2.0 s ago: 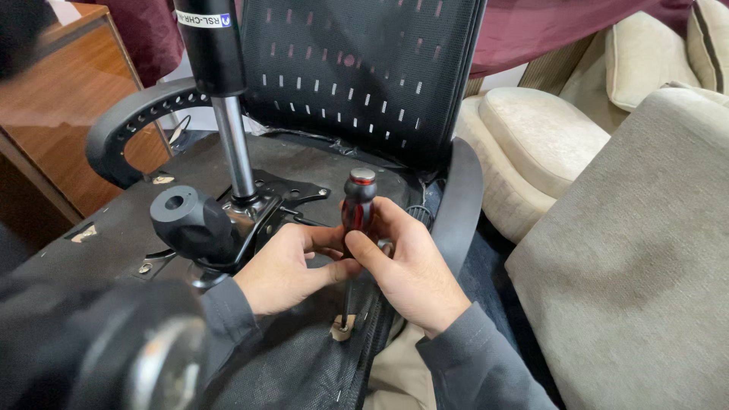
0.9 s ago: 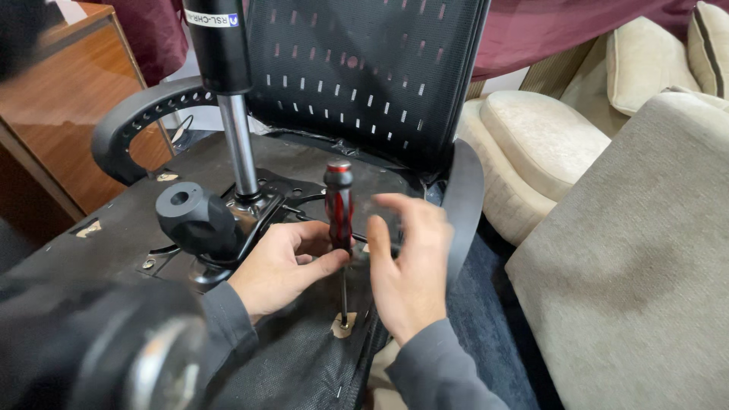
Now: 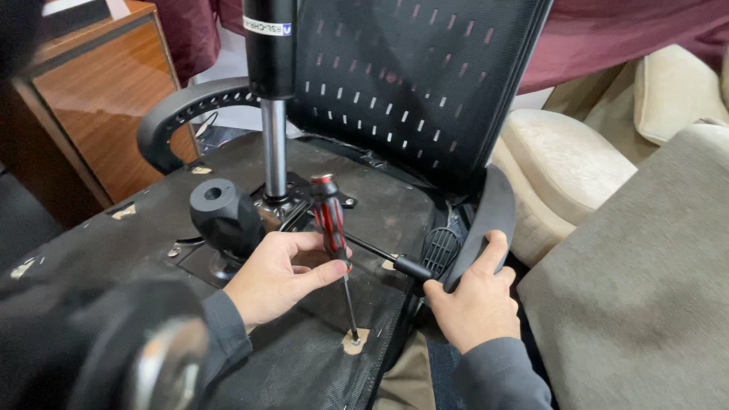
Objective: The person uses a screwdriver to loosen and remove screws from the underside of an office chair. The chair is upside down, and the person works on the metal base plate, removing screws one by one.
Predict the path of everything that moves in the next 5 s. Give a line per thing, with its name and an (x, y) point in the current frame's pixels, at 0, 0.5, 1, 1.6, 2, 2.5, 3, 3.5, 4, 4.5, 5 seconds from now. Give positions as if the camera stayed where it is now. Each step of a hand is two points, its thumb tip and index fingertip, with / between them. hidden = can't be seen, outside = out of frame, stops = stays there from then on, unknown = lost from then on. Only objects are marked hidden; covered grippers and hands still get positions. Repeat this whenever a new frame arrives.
red and black screwdriver: (334, 236) (352, 237) (383, 241) (361, 238) (355, 239) (368, 234) (364, 236) (363, 235) (361, 236) stops
left hand: (342, 268)/(347, 257) (352, 279)/(356, 270) (362, 289)/(365, 263) (359, 286)/(361, 268) (356, 287)/(354, 273) (356, 282)/(361, 260) (352, 284)/(361, 265) (352, 274)/(362, 265) (350, 283)/(358, 266) (356, 294)/(363, 268) (353, 295)/(360, 270)
right hand: (432, 289)/(497, 241) (336, 244)/(359, 211) (361, 262)/(361, 248) (357, 257)/(351, 237) (350, 259)/(347, 243) (352, 254)/(353, 241) (353, 261)/(355, 244) (354, 256)/(349, 236) (354, 257)/(349, 242) (348, 262)/(349, 246) (344, 266)/(358, 245)

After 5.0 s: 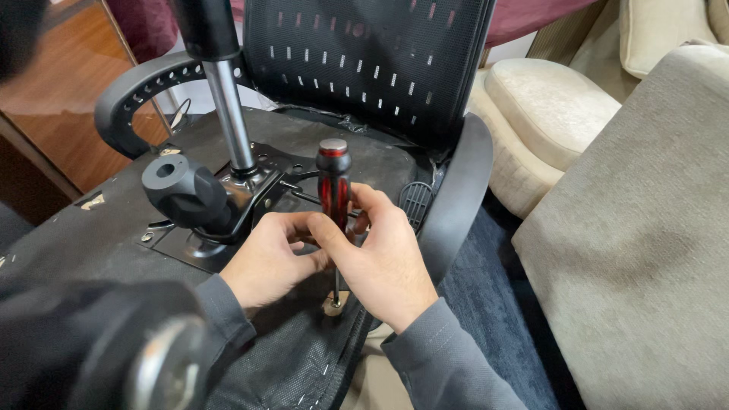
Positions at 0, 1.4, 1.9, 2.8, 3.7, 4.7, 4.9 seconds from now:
red and black screwdriver: (335, 199) (330, 200) (332, 209) (351, 204) (345, 202) (335, 202) (335, 205)
right hand: (318, 224)/(333, 203) (321, 219)/(320, 190) (315, 230)/(320, 215) (329, 224)/(334, 204) (328, 223)/(332, 202) (325, 221)/(320, 198) (323, 231)/(328, 211)

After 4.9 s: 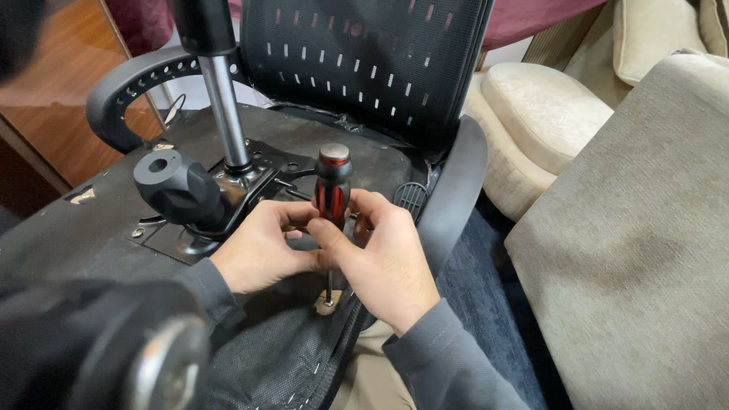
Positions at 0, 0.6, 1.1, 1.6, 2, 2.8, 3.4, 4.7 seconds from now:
left hand: (333, 260)/(339, 230) (330, 253)/(335, 236) (319, 251)/(329, 224) (325, 250)/(329, 229) (329, 251)/(336, 229) (329, 248)/(339, 222) (323, 261)/(331, 226) (331, 258)/(337, 231)
right hand: (320, 230)/(325, 210) (321, 214)/(320, 187) (303, 222)/(308, 203) (307, 222)/(314, 205) (319, 223)/(325, 197) (317, 224)/(315, 208) (309, 234)/(313, 208) (318, 223)/(318, 209)

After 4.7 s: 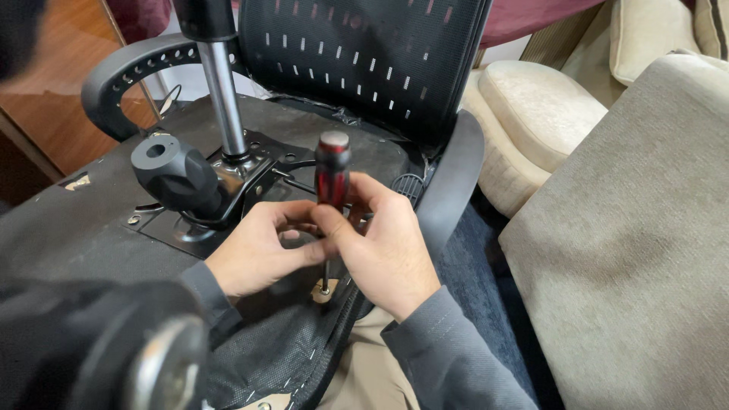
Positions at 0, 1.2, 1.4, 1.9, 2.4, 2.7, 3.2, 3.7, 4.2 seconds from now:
red and black screwdriver: (331, 191) (337, 191) (338, 197) (339, 189) (335, 191) (334, 195) (347, 195) stops
right hand: (321, 213)/(321, 199) (328, 209)/(324, 182) (324, 221)/(325, 201) (326, 206)/(325, 180) (322, 216)/(317, 193) (319, 219)/(312, 191) (325, 221)/(333, 196) (331, 215)/(336, 192) (332, 211)/(329, 188)

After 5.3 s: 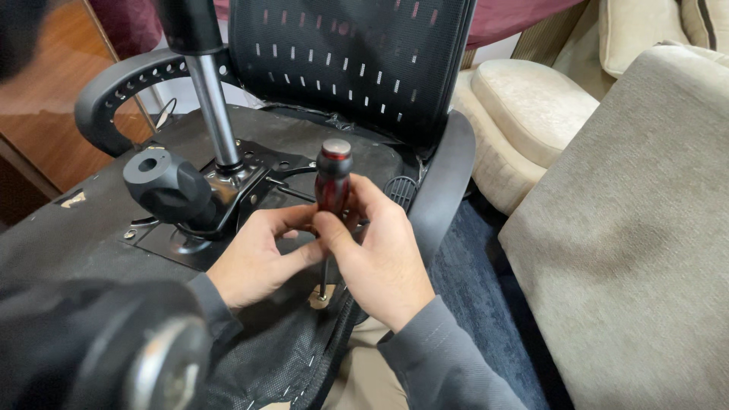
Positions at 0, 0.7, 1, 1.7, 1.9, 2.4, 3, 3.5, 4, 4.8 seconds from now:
left hand: (326, 250)/(335, 220) (330, 252)/(324, 230) (327, 252)/(324, 227) (325, 239)/(332, 226) (328, 254)/(329, 226) (330, 261)/(329, 231) (328, 250)/(331, 227) stops
right hand: (317, 218)/(320, 187) (318, 218)/(328, 192) (322, 211)/(329, 170) (319, 211)/(331, 180) (312, 211)/(321, 188) (321, 213)/(329, 195) (315, 214)/(328, 185) (320, 213)/(328, 178) (315, 214)/(324, 190) (327, 210)/(335, 184)

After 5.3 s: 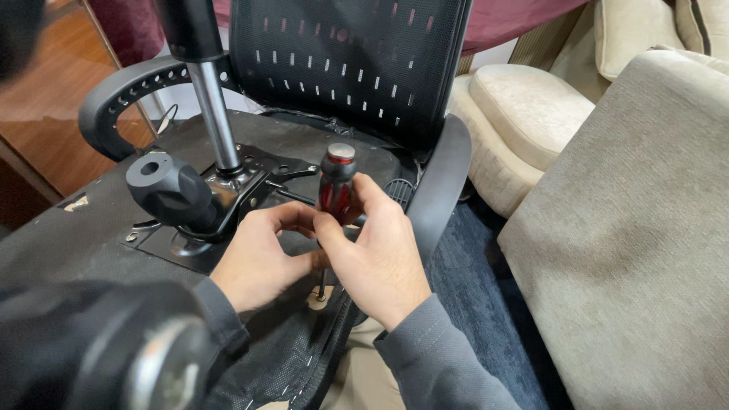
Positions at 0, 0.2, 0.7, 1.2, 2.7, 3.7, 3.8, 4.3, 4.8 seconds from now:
red and black screwdriver: (334, 202) (332, 204) (329, 197) (332, 206) (326, 198) (319, 199) (321, 200) (327, 203) (322, 199)
left hand: (332, 259)/(327, 228) (328, 267)/(329, 226) (326, 253)/(331, 230) (321, 259)/(324, 229) (328, 261)/(327, 228) (317, 242)/(326, 215) (313, 245)/(324, 220) (323, 254)/(325, 229) (319, 249)/(327, 227)
right hand: (318, 214)/(325, 196) (311, 220)/(323, 196) (317, 210)/(328, 174) (305, 214)/(319, 183) (316, 216)/(331, 180) (308, 216)/(315, 176) (307, 221)/(314, 184) (310, 226)/(323, 197) (306, 215)/(307, 189)

